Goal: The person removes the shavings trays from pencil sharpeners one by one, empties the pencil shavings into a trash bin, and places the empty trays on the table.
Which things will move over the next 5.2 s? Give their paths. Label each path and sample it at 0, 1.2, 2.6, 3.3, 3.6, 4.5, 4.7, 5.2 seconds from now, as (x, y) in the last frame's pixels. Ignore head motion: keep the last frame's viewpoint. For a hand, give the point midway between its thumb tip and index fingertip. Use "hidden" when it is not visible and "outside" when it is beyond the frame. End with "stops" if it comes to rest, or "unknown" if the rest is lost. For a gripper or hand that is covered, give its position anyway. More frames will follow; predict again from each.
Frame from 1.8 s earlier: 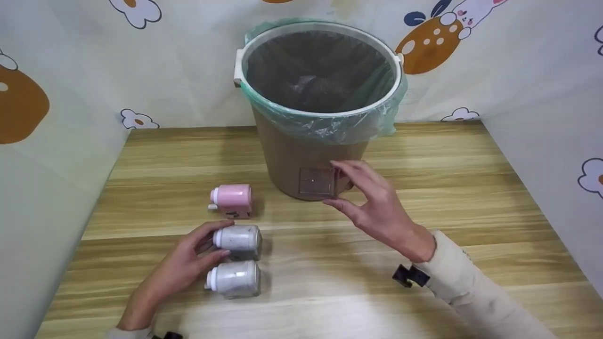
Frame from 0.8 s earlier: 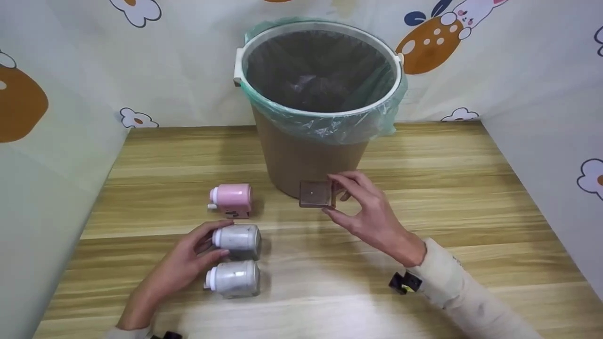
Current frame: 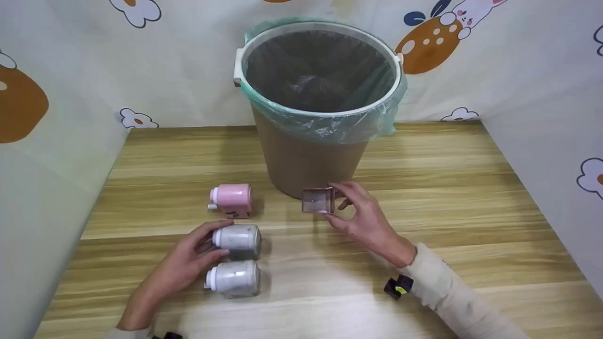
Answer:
gray pencil sharpener: (237, 240) (237, 240) (237, 240) (238, 240) (238, 239) (236, 236) (233, 231) (230, 225)
left hand: (227, 241) (228, 242) (227, 241) (232, 242) (234, 241) (231, 235) (228, 232) (225, 225)
right hand: (324, 203) (321, 210) (318, 213) (318, 214) (318, 214) (312, 213) (311, 214) (308, 216)

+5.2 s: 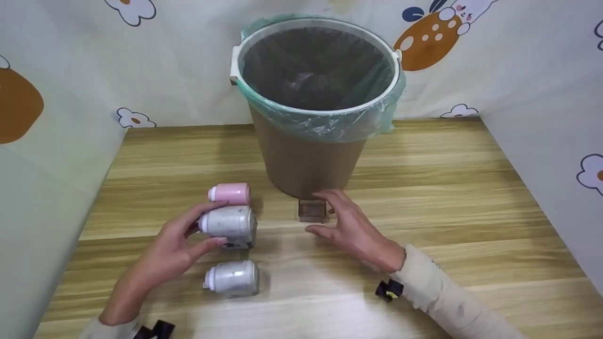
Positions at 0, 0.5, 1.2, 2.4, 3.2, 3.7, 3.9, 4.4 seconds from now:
gray pencil sharpener: (228, 225) (229, 221) (234, 220) (240, 220) (239, 222) (240, 221) (237, 220) (227, 216)
dark gray translucent shavings tray: hidden hidden (260, 236) (264, 233) (264, 234) (272, 228) (273, 227) (281, 221)
left hand: (223, 225) (223, 222) (229, 222) (236, 221) (234, 224) (234, 222) (233, 221) (221, 218)
right hand: (306, 215) (296, 220) (283, 224) (259, 231) (258, 234) (266, 233) (272, 231) (286, 226)

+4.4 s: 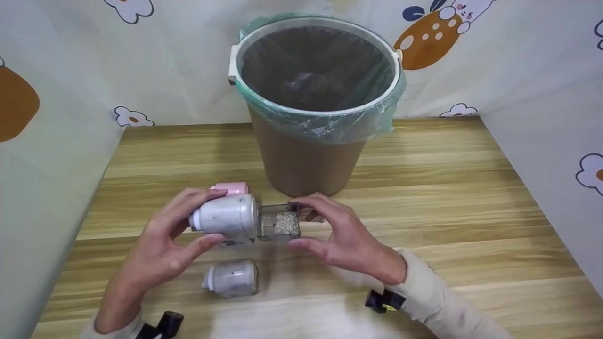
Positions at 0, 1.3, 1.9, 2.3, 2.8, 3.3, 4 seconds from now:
gray pencil sharpener: (226, 218) (226, 224) (226, 230) (224, 231) stops
dark gray translucent shavings tray: (280, 222) (298, 215) (312, 201) (318, 189) (325, 175) (332, 157) (342, 127)
left hand: (220, 219) (221, 227) (222, 233) (219, 233) stops
right hand: (285, 227) (304, 219) (319, 203) (326, 193) (333, 177) (341, 159) (351, 129)

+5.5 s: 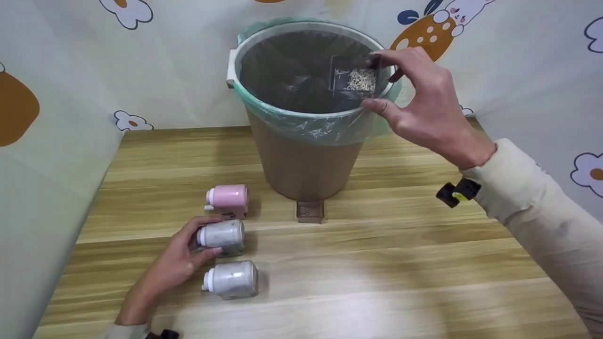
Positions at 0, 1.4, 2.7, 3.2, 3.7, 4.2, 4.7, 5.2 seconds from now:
dark gray translucent shavings tray: (355, 76) (355, 66) stops
right hand: (363, 84) (363, 63) (347, 71) (349, 72) (351, 70) (360, 64) (364, 67) (364, 70)

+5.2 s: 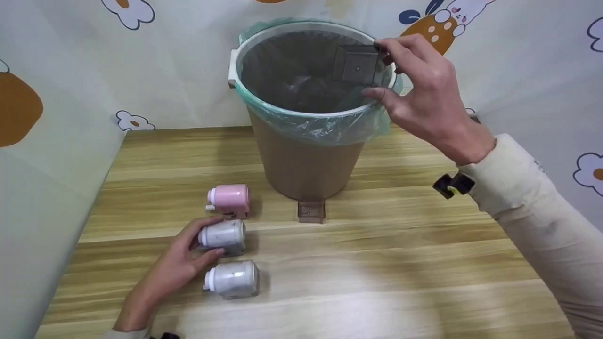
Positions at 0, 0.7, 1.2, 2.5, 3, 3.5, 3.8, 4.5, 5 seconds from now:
dark gray translucent shavings tray: (359, 65) (355, 79) (352, 93) (340, 136) (334, 152) (327, 164) (326, 172) (321, 188) (319, 199)
left hand: (219, 238) (215, 242) (210, 250) (203, 271) (213, 279) (221, 284) stops
right hand: (365, 70) (362, 86) (361, 100) (348, 140) (342, 155) (334, 166) (331, 174) (326, 191) (324, 201)

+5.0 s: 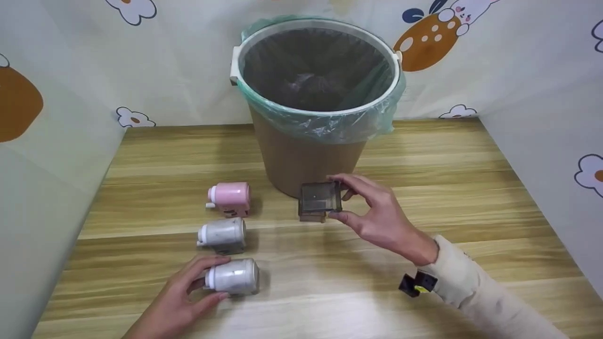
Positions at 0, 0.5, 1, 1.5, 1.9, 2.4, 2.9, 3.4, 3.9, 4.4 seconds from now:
dark gray translucent shavings tray: (320, 198) (319, 208) (318, 216) (318, 220) (318, 225) (317, 230) (315, 233) stops
right hand: (325, 200) (324, 212) (324, 220) (326, 226) (324, 230) (322, 234) stops

